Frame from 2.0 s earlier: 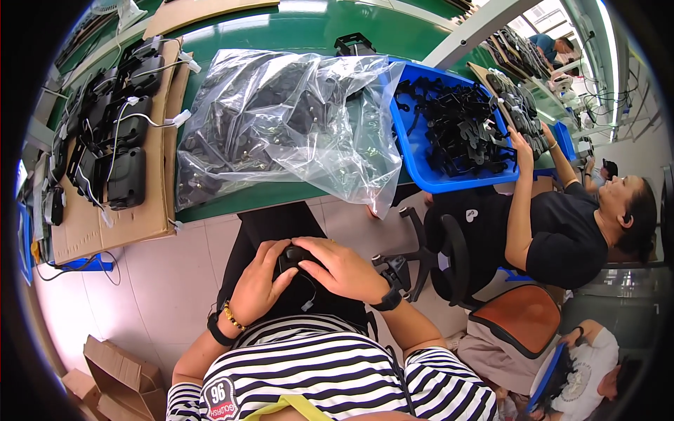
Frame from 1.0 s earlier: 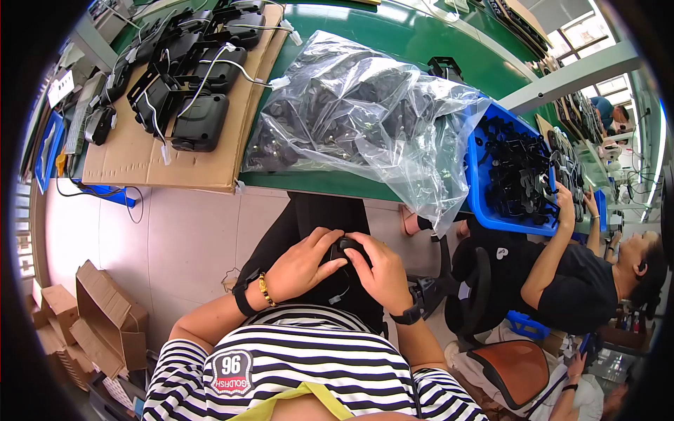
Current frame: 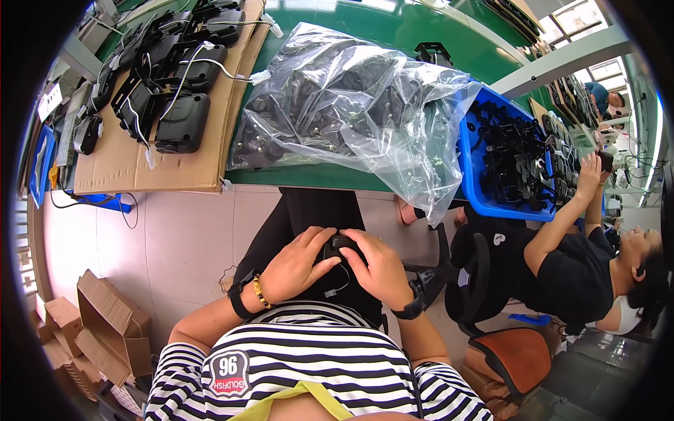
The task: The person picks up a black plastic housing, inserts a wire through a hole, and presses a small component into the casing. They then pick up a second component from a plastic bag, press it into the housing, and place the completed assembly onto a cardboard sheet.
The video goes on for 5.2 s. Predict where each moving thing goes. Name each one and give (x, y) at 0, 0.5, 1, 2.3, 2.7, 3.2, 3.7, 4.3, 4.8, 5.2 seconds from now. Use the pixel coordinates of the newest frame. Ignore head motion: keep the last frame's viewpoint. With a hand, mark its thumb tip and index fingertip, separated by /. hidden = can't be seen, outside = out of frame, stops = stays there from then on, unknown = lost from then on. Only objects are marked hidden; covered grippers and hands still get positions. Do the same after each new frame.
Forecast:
black housing with bracket and white wire: (338, 248) (325, 236) (330, 240) (325, 239) (323, 239) (319, 238) (323, 239) (322, 239) (320, 237) (315, 235)
right hand: (343, 251)/(347, 232) (334, 248)/(338, 221) (339, 251)/(340, 225) (329, 249)/(338, 227) (330, 248)/(335, 226) (328, 244)/(335, 224) (329, 246)/(336, 225) (329, 247)/(336, 225) (328, 246)/(335, 223) (324, 242)/(330, 224)

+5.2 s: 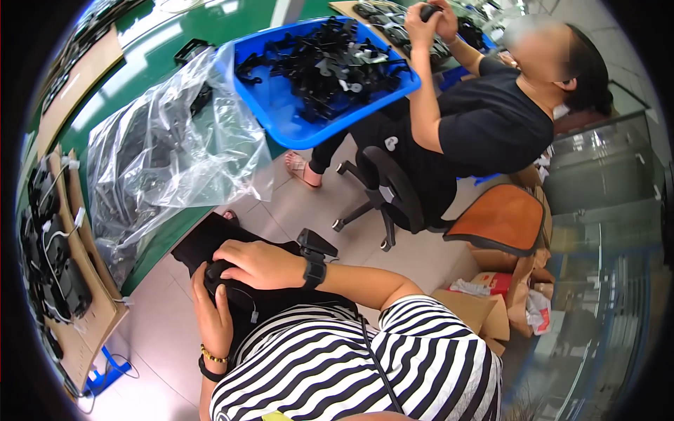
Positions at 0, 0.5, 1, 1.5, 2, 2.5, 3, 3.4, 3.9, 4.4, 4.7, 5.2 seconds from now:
black housing with bracket and white wire: (218, 275) (220, 274) (227, 275) (211, 289) (108, 255) (81, 349) (53, 328) (59, 318) (56, 326) stops
black housing with white wire: hidden hidden hidden hidden hidden hidden hidden (49, 324) hidden hidden hidden (198, 311)
left hand: (221, 287)/(205, 264) (218, 285)/(205, 262) (230, 287)/(211, 266) (208, 301)/(198, 274) (177, 338)/(145, 296) (101, 381)/(71, 352) unknown
right hand: (226, 275)/(220, 257) (229, 278)/(223, 260) (232, 273)/(222, 260) (224, 297)/(203, 268) (109, 253)/(106, 209) (75, 347)/(68, 321) unknown

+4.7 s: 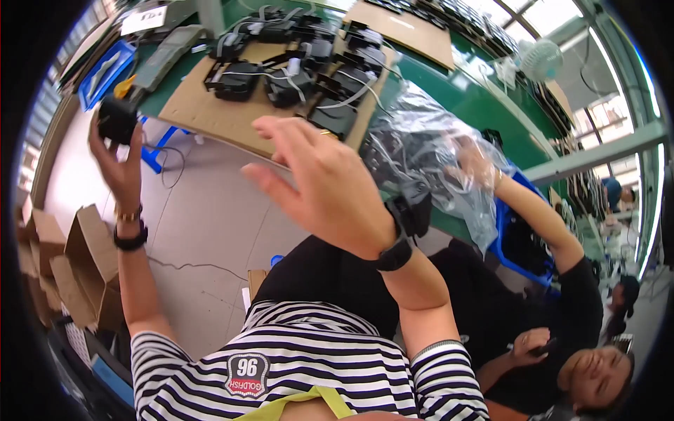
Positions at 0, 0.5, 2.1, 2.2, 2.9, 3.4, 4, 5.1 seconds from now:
black housing with white wire: (117, 119) (351, 254) (336, 261) (335, 261) (336, 261) (354, 262) hidden (374, 263)
black housing with bracket and white wire: (492, 139) (492, 139) (492, 139) (492, 139) (492, 139) (492, 139) (479, 132) (484, 135)
left hand: (143, 129)/(106, 114) (338, 273)/(351, 232) (333, 246)/(344, 251) (333, 246)/(344, 252) (337, 247)/(345, 253) (357, 251)/(366, 255) unknown
right hand: (258, 168)/(272, 127) (348, 269)/(351, 250) (513, 210)/(516, 202) (510, 210)/(512, 202) (519, 207)/(518, 202) (509, 143)/(515, 137) (466, 137)/(486, 125) (473, 141)/(486, 125)

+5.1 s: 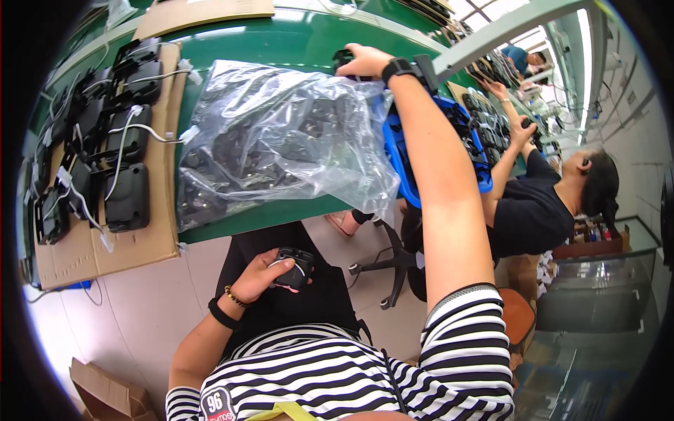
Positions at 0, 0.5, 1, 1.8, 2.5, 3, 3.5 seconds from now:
black housing with bracket and white wire: (348, 63) (359, 40) stops
black housing with bracket and white wire: (139, 53) (139, 53) (139, 53) (154, 45) (274, 21) (306, 29) (306, 29)
right hand: (336, 76)/(347, 51) (340, 39)/(358, 35) (325, 11)/(339, 0) (140, 39)/(151, 31) (289, 11)/(297, 19) (409, 48)/(406, 59) (461, 102)/(462, 99)

